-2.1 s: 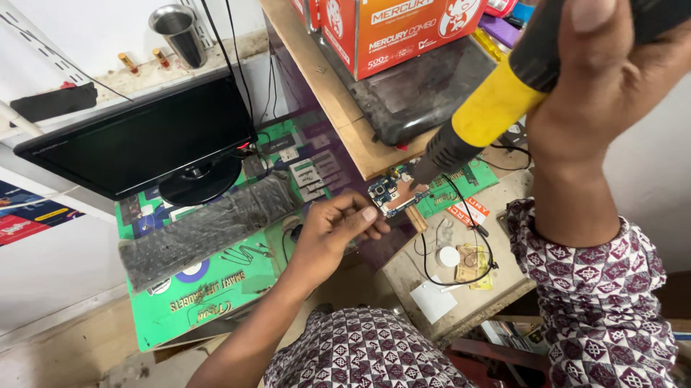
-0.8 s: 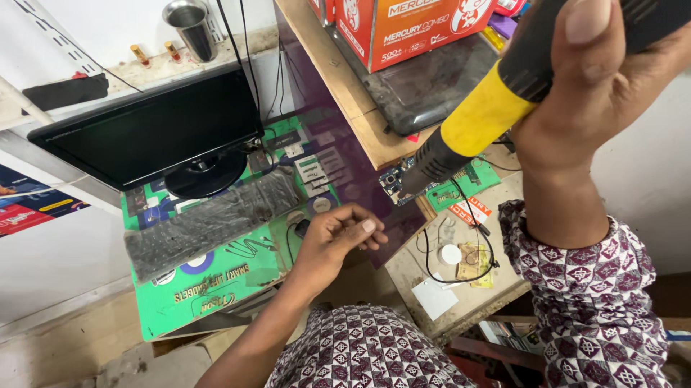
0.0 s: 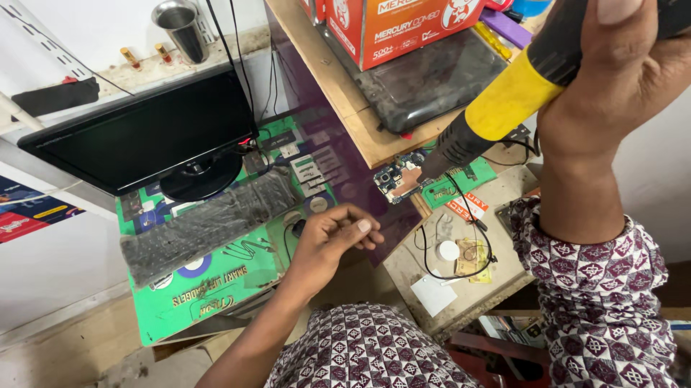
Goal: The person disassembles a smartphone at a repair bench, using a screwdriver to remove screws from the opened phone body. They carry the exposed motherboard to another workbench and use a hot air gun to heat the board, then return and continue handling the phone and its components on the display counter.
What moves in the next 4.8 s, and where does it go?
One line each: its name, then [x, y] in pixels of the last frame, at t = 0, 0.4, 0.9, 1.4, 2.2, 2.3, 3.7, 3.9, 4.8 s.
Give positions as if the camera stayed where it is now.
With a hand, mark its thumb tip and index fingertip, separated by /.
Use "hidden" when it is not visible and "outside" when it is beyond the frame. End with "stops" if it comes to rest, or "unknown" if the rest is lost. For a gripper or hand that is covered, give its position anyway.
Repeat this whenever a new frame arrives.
yellow and black hot air gun: [527, 84] [533, 75] [518, 70] [526, 74] [505, 87] [503, 86] [510, 86] [501, 85] [470, 90]
left hand: [364, 223]/[374, 227] [365, 220]/[375, 226] [366, 217]/[376, 222] [370, 206]/[377, 205] [379, 201]/[386, 206] [379, 200]/[386, 208] [384, 206]/[391, 199] [381, 207]/[384, 203] [374, 223]/[379, 222]
right hand: [623, 14]/[583, 17] outside/[596, 21] outside [616, 2]/outside [585, 4]/outside [582, 7]/outside [605, 18]/outside [586, 27]/outside [548, 33]/outside

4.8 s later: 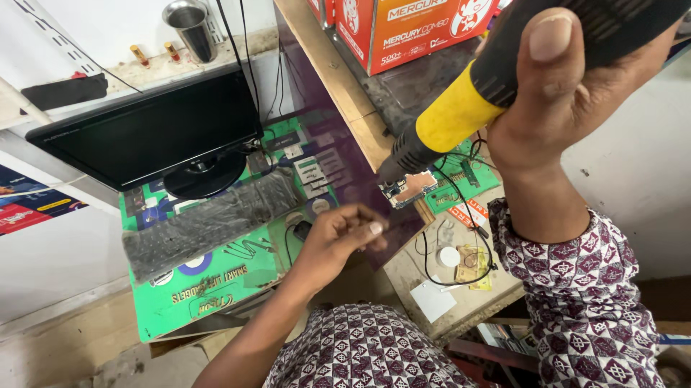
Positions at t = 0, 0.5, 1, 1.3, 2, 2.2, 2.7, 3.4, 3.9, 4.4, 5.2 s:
yellow and black hot air gun: [476, 98] [470, 96] [471, 96] [473, 94] [477, 93] [475, 93] [475, 93] [501, 107] [520, 100] [534, 94] [657, 130]
left hand: [376, 227]/[381, 226] [372, 241]/[370, 253] [366, 241]/[372, 248] [365, 240]/[371, 245] [364, 241]/[371, 246] [365, 242]/[371, 247] [365, 241]/[370, 247] [363, 238]/[368, 244] [363, 235]/[368, 241] [359, 220]/[353, 206] [383, 209]/[404, 187]
right hand: [557, 44]/outside [546, 40]/outside [539, 40]/[589, 2] [548, 43]/outside [547, 39]/outside [546, 37]/outside [540, 35]/outside [601, 55]/[598, 35] [618, 41]/[582, 40] [634, 18]/[600, 23] outside/[659, 58]

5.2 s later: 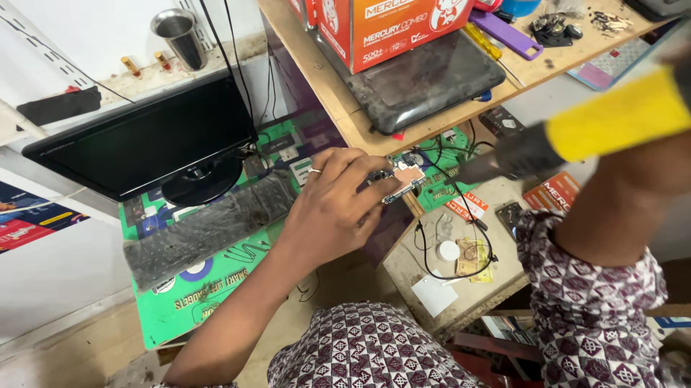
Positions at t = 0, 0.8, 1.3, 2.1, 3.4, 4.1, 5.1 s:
yellow and black hot air gun: [637, 112] [684, 233] outside [630, 178] [561, 119] [535, 117] [513, 127]
phone motherboard: [399, 178] [400, 183] [405, 184] [398, 199] stops
left hand: [376, 206]/[395, 183] [384, 197]/[395, 181] [393, 178]/[393, 165] [371, 200]/[357, 161] [365, 209]/[363, 202] [312, 239]/[323, 242] [310, 251]/[317, 255]
right hand: outside/[635, 41] outside/[664, 201] outside/[680, 209] outside/[626, 136] [647, 97]/[597, 60] [661, 84]/[600, 50] [632, 80]/[577, 53]

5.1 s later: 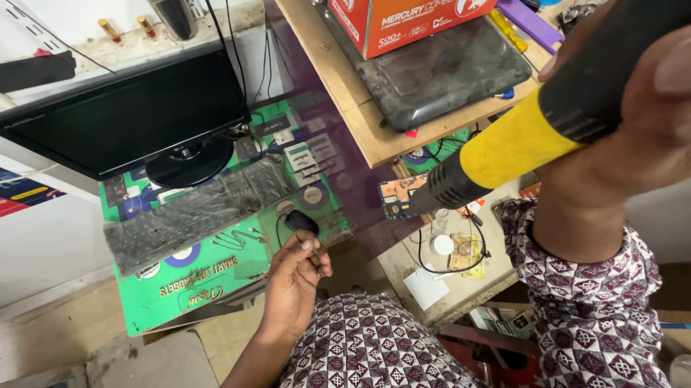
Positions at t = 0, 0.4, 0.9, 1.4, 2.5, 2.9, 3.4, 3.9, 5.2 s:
yellow and black hot air gun: [536, 130] [530, 131] [540, 131] [530, 125] [505, 116] [510, 110] [508, 109] [506, 96] [505, 84]
right hand: [681, 90]/[617, 53] [673, 86]/[614, 50] [679, 80]/[620, 46] [666, 71]/[610, 41] [638, 48]/[593, 26] [637, 46]/[596, 24] [632, 39]/[595, 19] [625, 23]/[588, 7] [612, 7]/outside

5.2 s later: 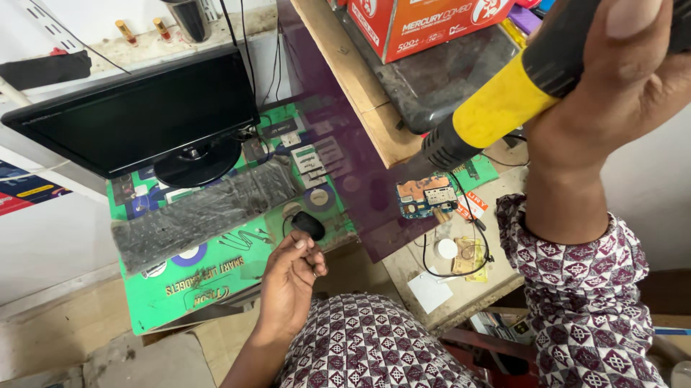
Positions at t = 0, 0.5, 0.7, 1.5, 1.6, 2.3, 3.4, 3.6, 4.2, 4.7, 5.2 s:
yellow and black hot air gun: [518, 89] [517, 89] [521, 92] [524, 96] [531, 92] [568, 86] [561, 87] [566, 87] [570, 88] [578, 88] [541, 92]
right hand: [625, 17]/[588, 7] [635, 21]/outside [635, 25]/outside [623, 34]/[638, 1] [623, 36]/[631, 9] outside/[635, 7] [684, 24]/[644, 21] outside/[644, 17] outside/[653, 33] outside/[650, 12] [664, 21]/[677, 5]

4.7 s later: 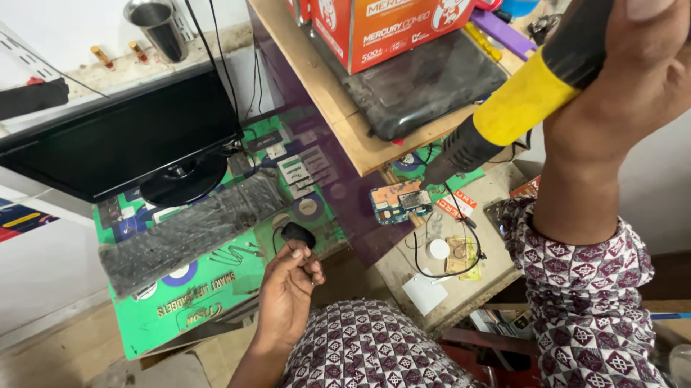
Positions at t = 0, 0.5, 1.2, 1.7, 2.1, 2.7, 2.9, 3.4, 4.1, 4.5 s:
yellow and black hot air gun: [539, 86] [506, 92] [518, 93] [510, 110] [539, 107] [534, 116] [537, 115] [523, 118] [599, 133] [643, 191]
left hand: [295, 252]/[302, 255] [285, 249]/[292, 252] [281, 252]/[290, 256] [286, 249]/[294, 253] [287, 248]/[293, 253] [284, 250]/[292, 254] [283, 250]/[291, 254] [284, 249]/[291, 254] [283, 251]/[291, 254] [281, 264]/[289, 266]
right hand: [639, 9]/[598, 11] [611, 19]/[622, 3] [620, 5]/[592, 13] [629, 29]/[614, 31] [657, 20]/[619, 31] [653, 44]/[633, 42] [655, 45]/[641, 36] [635, 76]/[665, 12] [659, 92]/[678, 69] [677, 205]/outside

